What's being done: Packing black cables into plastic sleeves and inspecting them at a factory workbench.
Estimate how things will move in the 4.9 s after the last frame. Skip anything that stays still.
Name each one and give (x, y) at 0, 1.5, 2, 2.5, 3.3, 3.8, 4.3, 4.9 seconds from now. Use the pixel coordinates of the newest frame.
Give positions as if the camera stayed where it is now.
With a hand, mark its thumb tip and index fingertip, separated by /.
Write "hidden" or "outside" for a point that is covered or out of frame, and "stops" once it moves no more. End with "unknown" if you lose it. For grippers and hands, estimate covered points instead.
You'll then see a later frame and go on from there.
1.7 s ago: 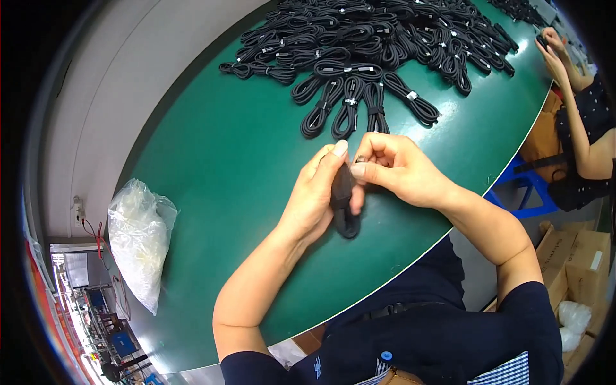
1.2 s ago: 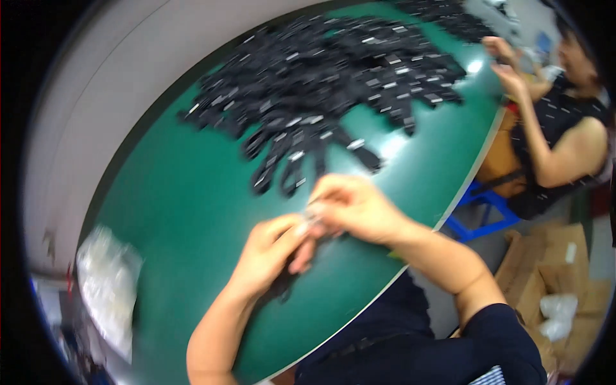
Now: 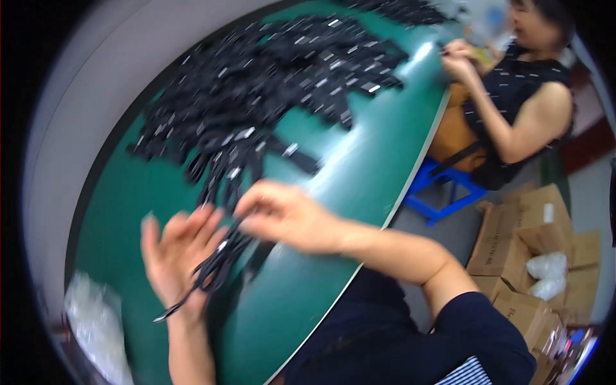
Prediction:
coiled black cable: (220, 260) (250, 268) (249, 264) (246, 278) (204, 245) (120, 258) (120, 247) (120, 247)
coiled black cable: (257, 164) (257, 164) (257, 164) (257, 164) (257, 164) (265, 180) (268, 243) (249, 292)
left hand: (149, 224)/(186, 229) (248, 238)/(264, 230) (219, 224)/(246, 216) (228, 228)/(241, 226) (225, 231)/(225, 235) (129, 218)/(122, 212) (251, 204)/(258, 191) (250, 240)/(256, 251)
right hand: (245, 228)/(240, 219) (253, 233)/(246, 213) (251, 241)/(242, 226) (254, 255)/(253, 245) (271, 197)/(266, 192) (262, 168)/(275, 143) (259, 211)/(262, 197) (259, 239)/(261, 236)

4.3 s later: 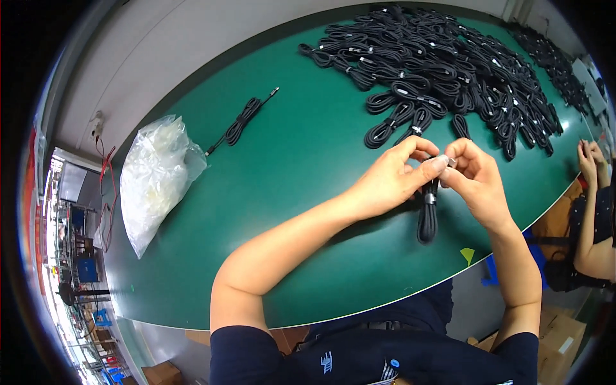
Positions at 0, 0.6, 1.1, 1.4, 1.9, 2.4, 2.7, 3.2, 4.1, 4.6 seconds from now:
coiled black cable: (429, 200) (396, 230) (393, 230) (389, 184) (413, 197) (431, 181) (421, 195) (381, 243) (433, 210) (254, 121)
left hand: (442, 161)/(438, 154) (421, 188)/(414, 200) (430, 208)/(414, 210) (394, 140)/(397, 155) (399, 156)/(420, 198) (423, 177)/(420, 170) (415, 173)/(415, 173) (417, 183)/(419, 196) (428, 220)/(424, 235) (289, 110)/(281, 98)
right hand: (437, 171)/(445, 162) (433, 192)/(431, 191) (432, 183)/(427, 187) (417, 202)/(418, 176) (421, 185)/(425, 177) (433, 168)/(433, 171) (415, 189)/(424, 174) (398, 225)/(402, 220) (437, 206)/(441, 207) (429, 105)/(431, 95)

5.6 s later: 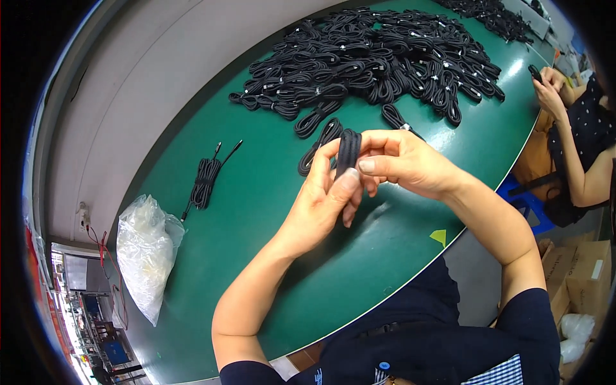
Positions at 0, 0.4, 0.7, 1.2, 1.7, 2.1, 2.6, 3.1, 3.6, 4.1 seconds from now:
coiled black cable: (347, 164) (339, 191) (342, 186) (339, 223) (339, 233) (321, 183) (346, 170) (350, 185) (352, 197) (349, 238)
left hand: (355, 165)/(356, 145) (329, 152)/(350, 143) (327, 154)/(344, 137) (351, 161)/(361, 182) (366, 172)/(372, 192) (284, 136)/(302, 136) (363, 182)/(356, 156) (353, 175)/(356, 153) (341, 167)/(357, 159) (371, 186)/(375, 208)
right hand: (363, 159)/(354, 164) (346, 174)/(356, 172) (342, 184)/(350, 166) (363, 188)/(365, 186) (373, 162)/(369, 167) (346, 201)/(334, 174) (385, 139)/(365, 142) (364, 177)/(362, 141) (363, 186)/(366, 173) (381, 208)/(383, 197)

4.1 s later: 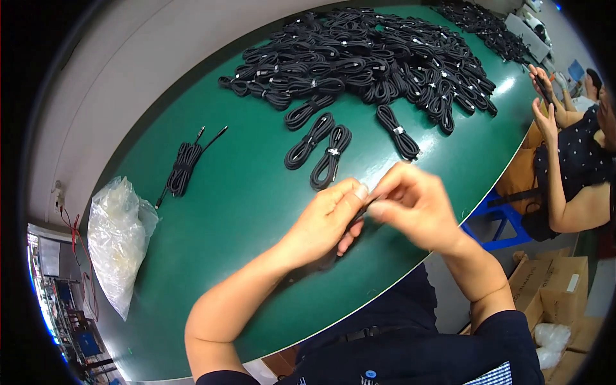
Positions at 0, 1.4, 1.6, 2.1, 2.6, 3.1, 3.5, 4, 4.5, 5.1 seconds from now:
coiled black cable: (337, 241) (193, 176) stops
coiled black cable: hidden (298, 84) (292, 152) (329, 216) (329, 212) (331, 233) (320, 194) (347, 190) (353, 168) (330, 231)
left hand: (364, 188)/(365, 211) (276, 141)/(273, 125) (270, 114)/(284, 103) (326, 154)/(344, 167) (360, 181)/(357, 190) (367, 188)/(366, 200) (291, 142)/(316, 149) (348, 170)/(348, 164) (356, 188)/(342, 173) (356, 183)/(351, 185)
right hand: (373, 211)/(376, 200) (312, 72)/(318, 64) (301, 111)/(311, 109) (331, 188)/(339, 186) (365, 161)/(363, 166) (364, 164)/(360, 170) (336, 234)/(330, 201) (364, 153)/(355, 159) (355, 176)/(373, 151) (348, 208)/(351, 204)

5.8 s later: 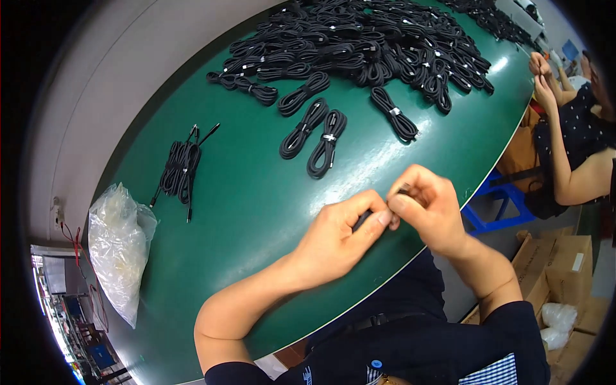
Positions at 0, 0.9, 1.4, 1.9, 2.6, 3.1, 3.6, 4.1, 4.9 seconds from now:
coiled black cable: (364, 221) (177, 180) stops
coiled black cable: (395, 113) (376, 151) (355, 209) (354, 221) (331, 208) (369, 177) (369, 189) (361, 200) (174, 176)
coiled black cable: (327, 142) (327, 142) (327, 142) (327, 142) (327, 142) (327, 142) (327, 142) (327, 142) (346, 120)
left hand: (387, 215)/(384, 220) (316, 141)/(308, 120) (346, 147)/(357, 154) (354, 158)/(357, 168) (330, 143)/(344, 163) (341, 151)/(325, 186) (386, 191)/(384, 155) (386, 197)/(377, 199) (205, 149)/(193, 136)
right hand: (393, 198)/(394, 197) (368, 141)/(378, 136) (356, 193)/(364, 188) (359, 183)/(364, 190) (369, 164)/(366, 164) (386, 188)/(391, 165) (393, 169)/(380, 184) (416, 160)/(405, 164) (349, 128)/(360, 112)

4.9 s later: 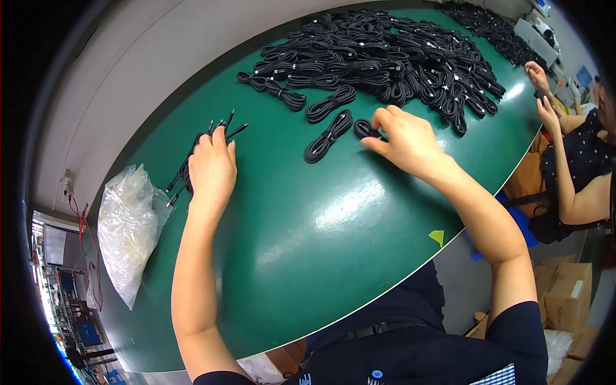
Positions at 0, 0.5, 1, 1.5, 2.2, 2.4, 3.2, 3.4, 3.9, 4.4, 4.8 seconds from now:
coiled black cable: (200, 164) (226, 175) stops
coiled black cable: (371, 133) (378, 159) (361, 165) (376, 199) (372, 217) (375, 233) (352, 188) (396, 175) (369, 194) (358, 237) (352, 217)
left hand: (233, 143)/(223, 129) (366, 150)/(366, 158) (367, 165)/(366, 166) (370, 166)/(375, 176) (391, 198)/(386, 212) (396, 206)/(389, 222) (312, 131)/(339, 147) (358, 188)/(347, 228) (373, 157)/(380, 149) (390, 191)/(388, 210) (364, 211)/(359, 212)
right hand: (372, 141)/(384, 127) (378, 166)/(383, 151) (370, 180)/(378, 164) (374, 189)/(381, 188) (422, 163)/(415, 167) (409, 175)/(401, 182) (374, 215)/(375, 179) (413, 162)/(403, 163) (381, 179)/(385, 164) (406, 188)/(409, 181) (383, 193)/(380, 180)

